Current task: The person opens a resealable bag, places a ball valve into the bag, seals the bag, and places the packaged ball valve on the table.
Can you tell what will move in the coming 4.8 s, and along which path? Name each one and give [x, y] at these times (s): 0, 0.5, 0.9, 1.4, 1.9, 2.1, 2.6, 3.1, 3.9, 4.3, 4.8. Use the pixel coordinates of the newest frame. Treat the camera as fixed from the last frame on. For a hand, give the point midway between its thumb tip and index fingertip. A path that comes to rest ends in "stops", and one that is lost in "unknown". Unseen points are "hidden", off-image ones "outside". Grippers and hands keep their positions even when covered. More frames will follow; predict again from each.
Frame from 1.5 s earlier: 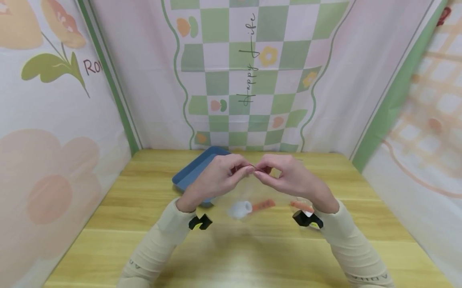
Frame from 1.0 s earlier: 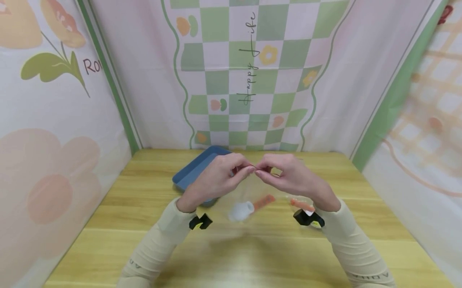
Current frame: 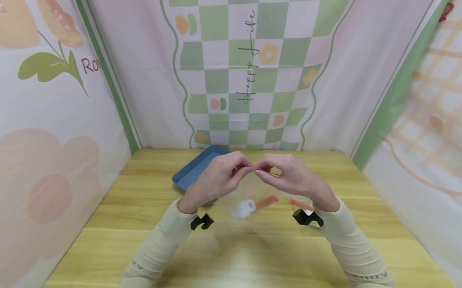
clear resealable bag containing a white ball valve with orange handle: [251, 198] [250, 198] [250, 197] [246, 198] [247, 198] [246, 197] [247, 197] [247, 197] [244, 196] [242, 195] [247, 194]
left hand: [262, 171] [260, 170] [259, 170] [255, 169] [254, 168] [253, 168] [251, 167] [247, 166] [242, 163] [241, 162] [238, 161]
right hand: [265, 174] [267, 175] [269, 176] [270, 177] [270, 178] [271, 178] [270, 179] [275, 181] [280, 183] [285, 184] [288, 178]

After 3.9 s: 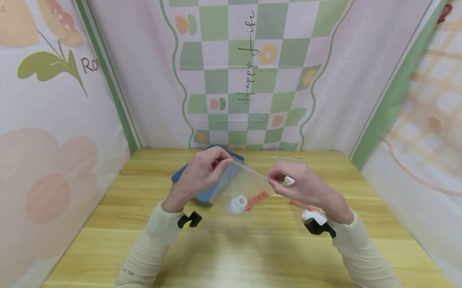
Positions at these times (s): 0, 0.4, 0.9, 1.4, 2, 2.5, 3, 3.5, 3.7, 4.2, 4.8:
clear resealable bag containing a white ball valve with orange handle: [243, 196] [241, 195] [246, 194] [258, 198] [257, 200] [253, 202] stops
left hand: [241, 163] [240, 162] [237, 161] [240, 174] [257, 178] [270, 178] [268, 180] [268, 184] [269, 183] [264, 183] [259, 184]
right hand: [279, 184] [284, 184] [287, 178] [288, 172] [281, 176] [275, 179] [274, 180] [274, 179] [275, 179] [277, 177] [278, 176]

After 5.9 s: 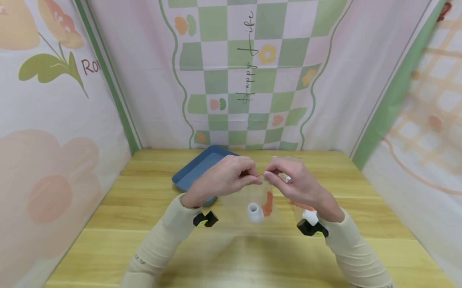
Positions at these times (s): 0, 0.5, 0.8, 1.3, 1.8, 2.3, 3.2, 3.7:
clear resealable bag containing a white ball valve with orange handle: [252, 202] [250, 203] [252, 206] [255, 216] [258, 227] [261, 221] [261, 208] [262, 209]
left hand: [266, 182] [269, 183] [265, 187] [252, 196] [249, 203] [250, 191] [249, 179] [251, 180]
right hand: [273, 178] [274, 182] [275, 184] [282, 194] [287, 203] [291, 192] [285, 185] [285, 187]

